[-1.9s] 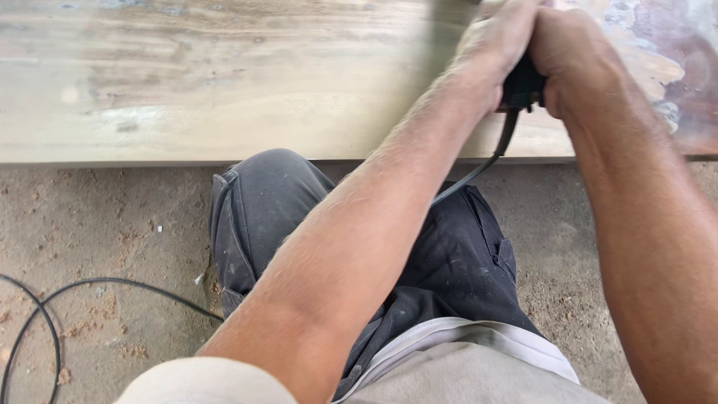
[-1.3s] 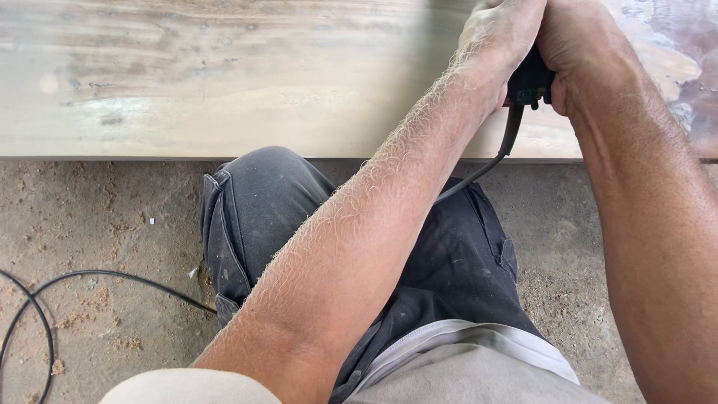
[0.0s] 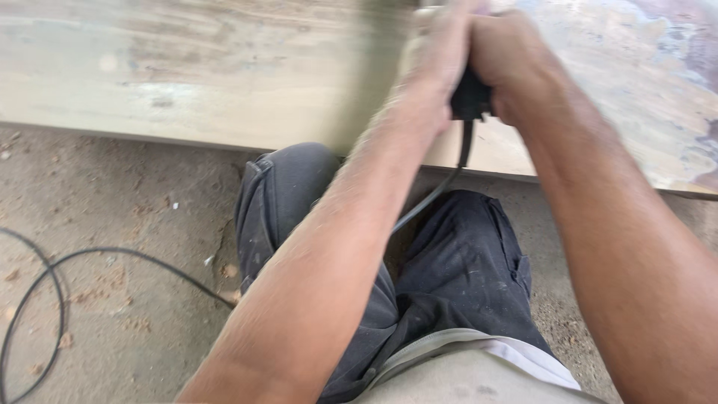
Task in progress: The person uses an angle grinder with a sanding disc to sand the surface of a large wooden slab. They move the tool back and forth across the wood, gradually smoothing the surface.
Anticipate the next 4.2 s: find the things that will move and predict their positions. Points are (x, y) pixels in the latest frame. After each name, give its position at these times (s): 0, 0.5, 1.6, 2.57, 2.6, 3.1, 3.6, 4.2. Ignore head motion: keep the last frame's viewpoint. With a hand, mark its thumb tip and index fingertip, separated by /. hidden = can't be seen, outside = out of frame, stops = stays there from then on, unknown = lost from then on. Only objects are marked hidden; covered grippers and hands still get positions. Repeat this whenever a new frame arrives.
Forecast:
corded angle grinder with sanding disc: (466, 47) (503, 36) (365, 50) (580, 66) (593, 69) (570, 60) (665, 90) outside
left hand: outside/(486, 23) outside/(491, 19) (350, 3)/(376, 28) (615, 34)/(590, 59) (637, 40)/(608, 63) (603, 52)/(549, 64) (712, 86)/(645, 99) outside
right hand: (455, 27)/(447, 34) (503, 13)/(497, 44) (331, 36)/(340, 50) (576, 52)/(560, 72) (591, 56)/(575, 75) (562, 75)/(550, 92) (659, 100)/(636, 119) outside

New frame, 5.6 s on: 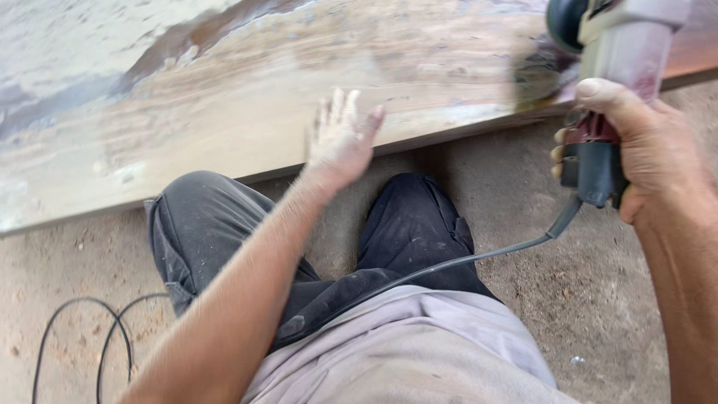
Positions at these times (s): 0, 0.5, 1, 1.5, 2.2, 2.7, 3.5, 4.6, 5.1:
corded angle grinder with sanding disc: (619, 84) (480, 41) (512, 72) outside outside outside outside (670, 123) (656, 121)
left hand: (382, 108)/(350, 86) (305, 96)/(269, 76) (267, 119)/(214, 96) (266, 117)/(218, 93) (275, 83)/(227, 83) (277, 95)/(235, 98) (272, 83)/(234, 77) (290, 83)/(248, 78) (291, 85)/(251, 78)
right hand: (578, 94)/(588, 97) (476, 34)/(463, 54) (483, 61)/(494, 67) outside outside outside outside (631, 143)/(657, 143) (619, 148)/(649, 152)

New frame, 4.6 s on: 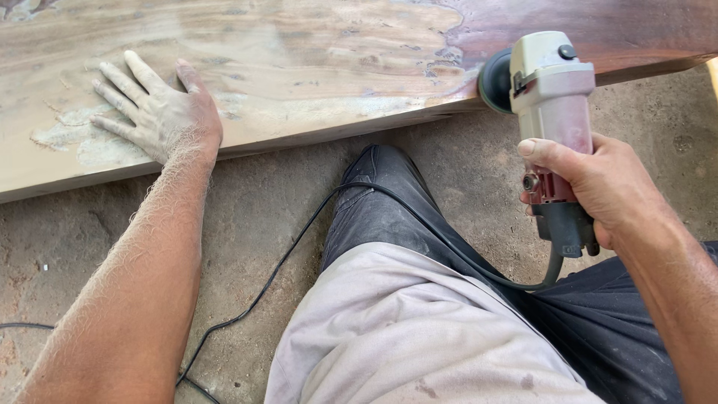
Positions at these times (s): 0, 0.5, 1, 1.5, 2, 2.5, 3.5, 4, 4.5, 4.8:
corded angle grinder with sanding disc: (555, 132) (545, 130) (570, 129) (523, 135) (525, 132) (540, 130) (553, 128) (476, 143) (600, 112) (567, 115)
left hand: (180, 64)/(120, 53) (182, 66)/(126, 53) (181, 67)/(125, 53) (183, 67)/(126, 53) (183, 67)/(127, 54) (152, 75)/(149, 89) (577, 139)/(557, 160) (502, 152)/(494, 166) (627, 119)/(593, 139) (595, 123)/(554, 140)
right hand: (526, 150)/(545, 150) (517, 154)/(539, 157) (541, 145)/(564, 149) (498, 157)/(521, 157) (502, 154)/(524, 151) (513, 152)/(533, 150) (533, 150)/(536, 157) (471, 170)/(482, 160) (575, 126)/(570, 133) (539, 131)/(545, 140)

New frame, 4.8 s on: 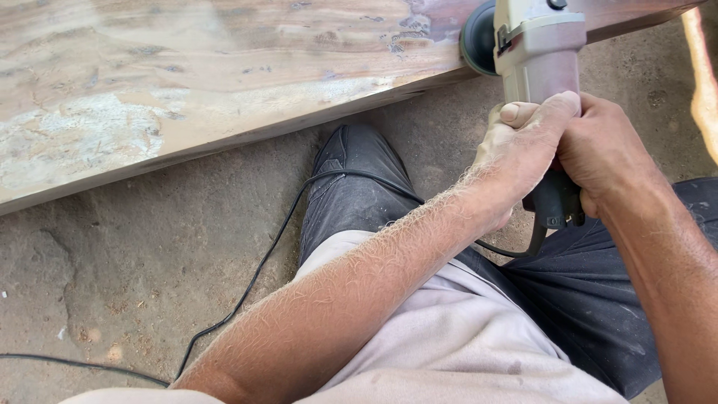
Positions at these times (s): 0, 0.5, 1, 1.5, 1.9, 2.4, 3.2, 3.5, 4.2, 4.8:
corded angle grinder with sanding disc: (541, 90) (493, 104) (517, 121) (469, 95) (649, 42) (584, 81) (660, 64) (608, 84) (658, 62) (657, 62)
left hand: (571, 98)/(529, 115) (519, 111)/(489, 125) (544, 128)/(515, 145) (496, 103)/(483, 119) (681, 48)/(659, 77) (607, 90)/(589, 126) (692, 77)/(638, 97) (641, 89)/(596, 112) (691, 68)/(628, 89) (690, 64)/(627, 92)
right hand: (512, 111)/(519, 118) (468, 133)/(487, 125) (489, 146)/(498, 146) (459, 124)/(474, 117) (622, 51)/(611, 61) (559, 101)/(561, 105) (633, 87)/(632, 93) (581, 109)/(583, 111) (639, 82)/(628, 91) (625, 82)/(619, 93)

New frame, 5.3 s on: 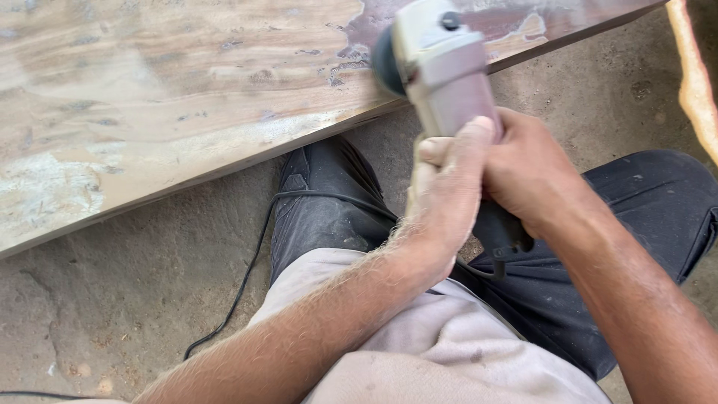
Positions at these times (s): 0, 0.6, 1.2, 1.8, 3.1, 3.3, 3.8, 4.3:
corded angle grinder with sanding disc: (460, 112) (633, 55) (550, 79) (443, 103) (592, 72) (590, 64) (494, 93) (594, 64)
left hand: (483, 122)/(468, 140) (665, 64)/(604, 85) (580, 87)/(542, 107) (463, 114)/(455, 128) (626, 80)/(607, 99) (624, 78)/(598, 98) (527, 105)/(498, 116) (628, 75)/(582, 94)
right hand: (441, 146)/(459, 136) (593, 74)/(592, 85) (520, 105)/(523, 113) (428, 135)/(445, 128) (559, 96)/(555, 104) (560, 89)/(560, 104) (477, 131)/(493, 122) (566, 91)/(559, 98)

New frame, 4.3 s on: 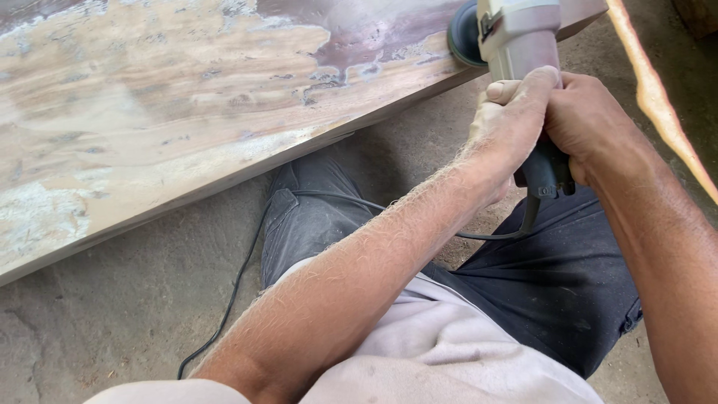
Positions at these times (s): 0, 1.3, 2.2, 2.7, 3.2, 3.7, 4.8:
corded angle grinder with sanding disc: (525, 70) (514, 107) (500, 97) (462, 84) (382, 108) (462, 77) (405, 102)
left hand: (551, 75)/(524, 98) (535, 110)/(521, 132) (522, 99)/(518, 124) (482, 88)/(471, 110) (396, 118)/(399, 133) (483, 84)/(472, 102) (423, 106)/(417, 123)
right hand: (504, 94)/(502, 102) (487, 131)/(492, 138) (481, 122)/(484, 128) (445, 106)/(453, 115) (369, 143)/(396, 137) (441, 103)/(446, 110) (389, 128)/(405, 133)

